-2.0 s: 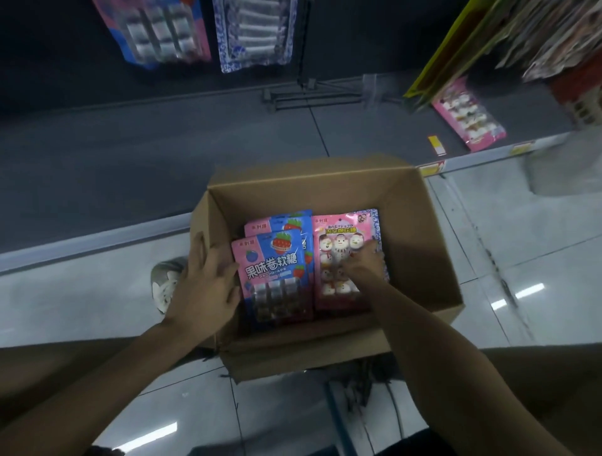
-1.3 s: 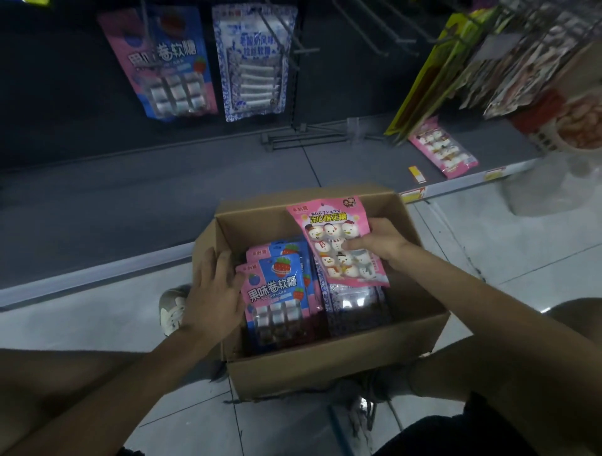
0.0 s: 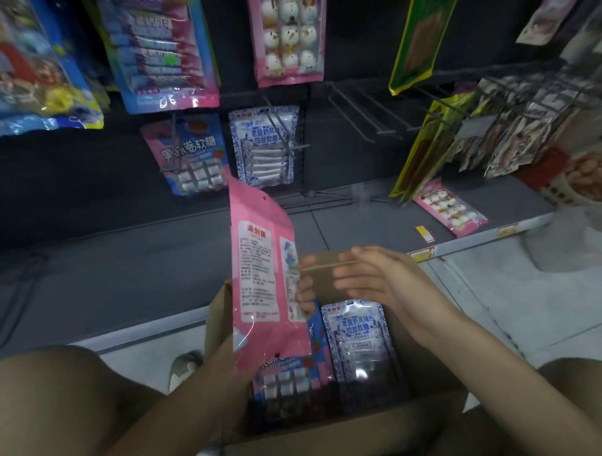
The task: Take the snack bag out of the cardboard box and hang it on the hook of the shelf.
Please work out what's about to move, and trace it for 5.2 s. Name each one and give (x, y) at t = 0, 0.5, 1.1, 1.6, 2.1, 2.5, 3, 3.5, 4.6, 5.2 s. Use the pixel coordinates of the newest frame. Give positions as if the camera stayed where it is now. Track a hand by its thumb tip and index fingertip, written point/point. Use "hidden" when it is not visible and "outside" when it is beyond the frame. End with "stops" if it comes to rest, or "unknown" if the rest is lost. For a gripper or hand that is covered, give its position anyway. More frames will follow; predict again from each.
pink snowman marshmallow bag: hidden (325, 223) (355, 119) (366, 114) (358, 70) (357, 44) (350, 43) (347, 50) (343, 44) (339, 42)
right hand: (354, 248)/(340, 259) (390, 169)/(349, 195) (391, 66)/(384, 68) (393, 52)/(390, 60) outside outside outside outside outside (351, 68)/outside

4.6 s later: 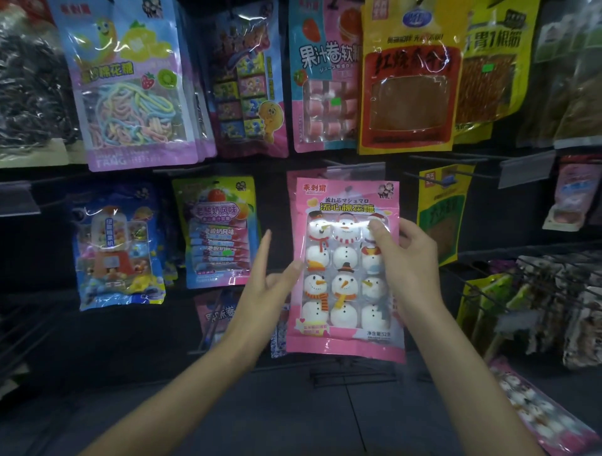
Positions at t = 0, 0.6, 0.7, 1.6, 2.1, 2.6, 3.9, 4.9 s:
pink snowman marshmallow bag: (346, 270) (350, 268) (351, 268) (331, 231) (324, 222) stops
left hand: (302, 256)/(271, 226) (316, 290)/(292, 251) (316, 290)/(292, 251) (316, 240)/(289, 218) (301, 224)/(289, 222) (306, 227)/(290, 221) (311, 222)/(296, 209) (320, 235)/(292, 220)
right hand: (376, 218)/(373, 221) (355, 286)/(392, 238) (354, 287)/(389, 238) (336, 245)/(355, 210) (322, 223)/(347, 201) (321, 226)/(350, 208) (326, 226)/(338, 207) (324, 228)/(352, 215)

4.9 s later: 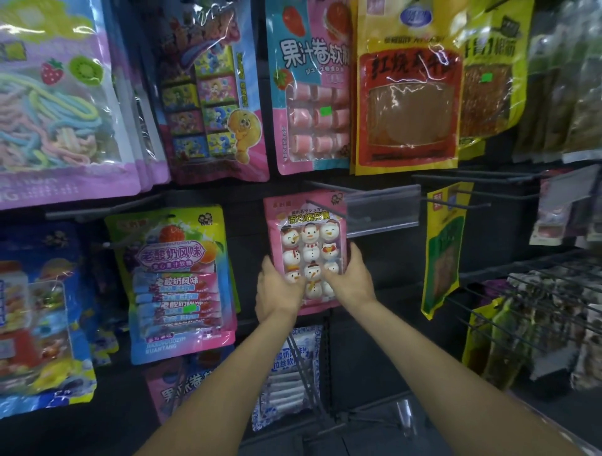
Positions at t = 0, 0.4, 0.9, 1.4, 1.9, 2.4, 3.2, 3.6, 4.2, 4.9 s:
pink snowman marshmallow bag: (310, 254) (308, 255) (309, 311) stops
left hand: (310, 273)/(272, 256) (302, 317)/(279, 286) outside outside outside outside outside outside outside outside
right hand: (314, 265)/(342, 245) (315, 306)/(332, 262) outside/(379, 431) outside outside outside outside outside outside outside

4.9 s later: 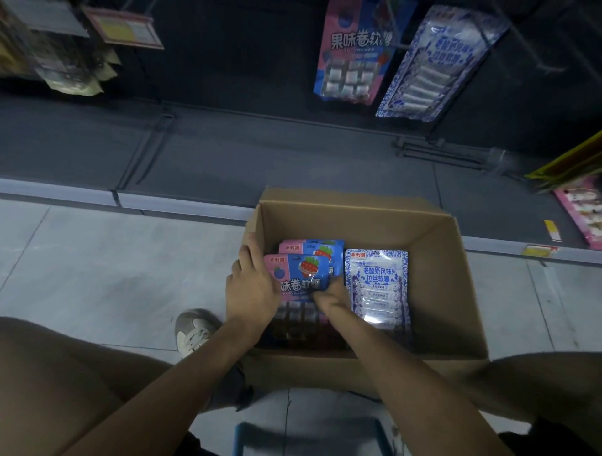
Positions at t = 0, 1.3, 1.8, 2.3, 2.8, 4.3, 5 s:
pink and blue fruit roll candy bag: (297, 297) (391, 239) (388, 164) (376, 137) (378, 138) (378, 122) (368, 106)
left hand: (279, 278)/(251, 240) (338, 200)/(342, 197) (355, 114)/(359, 131) (353, 68)/(344, 97) (347, 73)/(344, 98) (354, 123)/(333, 131) (345, 125)/(339, 112)
right hand: (313, 296)/(322, 283) (430, 222)/(425, 218) (421, 125)/(408, 135) (408, 103)/(403, 115) (410, 97)/(402, 105) (395, 156)/(415, 135) (376, 142)/(395, 126)

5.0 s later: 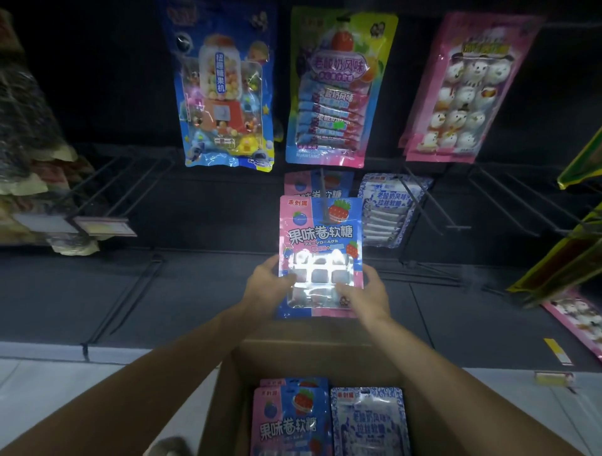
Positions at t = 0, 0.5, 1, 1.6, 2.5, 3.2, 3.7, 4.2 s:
pink and blue fruit roll candy bag: (321, 256) (319, 240) (317, 232) (319, 227) (314, 205) stops
left hand: (299, 276)/(296, 262) (302, 263)/(294, 253) (288, 235)/(289, 230) (290, 194)/(291, 202) (291, 179)/(289, 180) (298, 197)/(289, 194) (297, 201)/(286, 203) (297, 211)/(295, 209)
right hand: (334, 285)/(350, 267) (329, 272)/(342, 265) (330, 244)/(344, 236) (340, 199)/(350, 201) (334, 192)/(352, 184) (317, 207)/(344, 194) (318, 218)/(335, 208) (323, 221)/(335, 207)

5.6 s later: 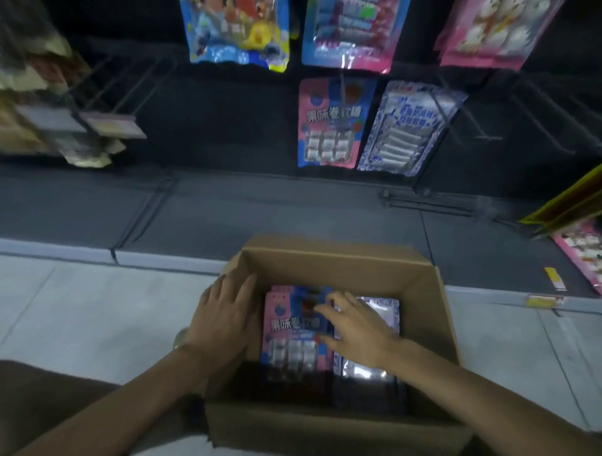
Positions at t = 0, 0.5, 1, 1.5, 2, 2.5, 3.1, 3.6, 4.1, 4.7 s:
pink and blue fruit roll candy bag: (296, 338) (311, 335) (323, 335) (325, 341) (329, 332) (324, 290) (324, 249) (307, 243) (301, 246) (326, 233)
left hand: (258, 309)/(253, 277) (241, 340)/(250, 302) (241, 345)/(234, 298) (241, 336)/(239, 296) (255, 334)/(251, 311) (332, 303)/(322, 291) (317, 267)/(320, 260) (313, 260)/(332, 261) (309, 234)/(325, 246) (316, 206)/(315, 206)
right hand: (322, 335)/(319, 307) (282, 362)/(266, 335) (290, 345)/(265, 328) (291, 351)/(282, 335) (338, 330)/(324, 329) (352, 297)/(347, 291) (380, 240)/(410, 224) (394, 231)/(351, 250) (423, 177)/(372, 201) (386, 179)/(369, 187)

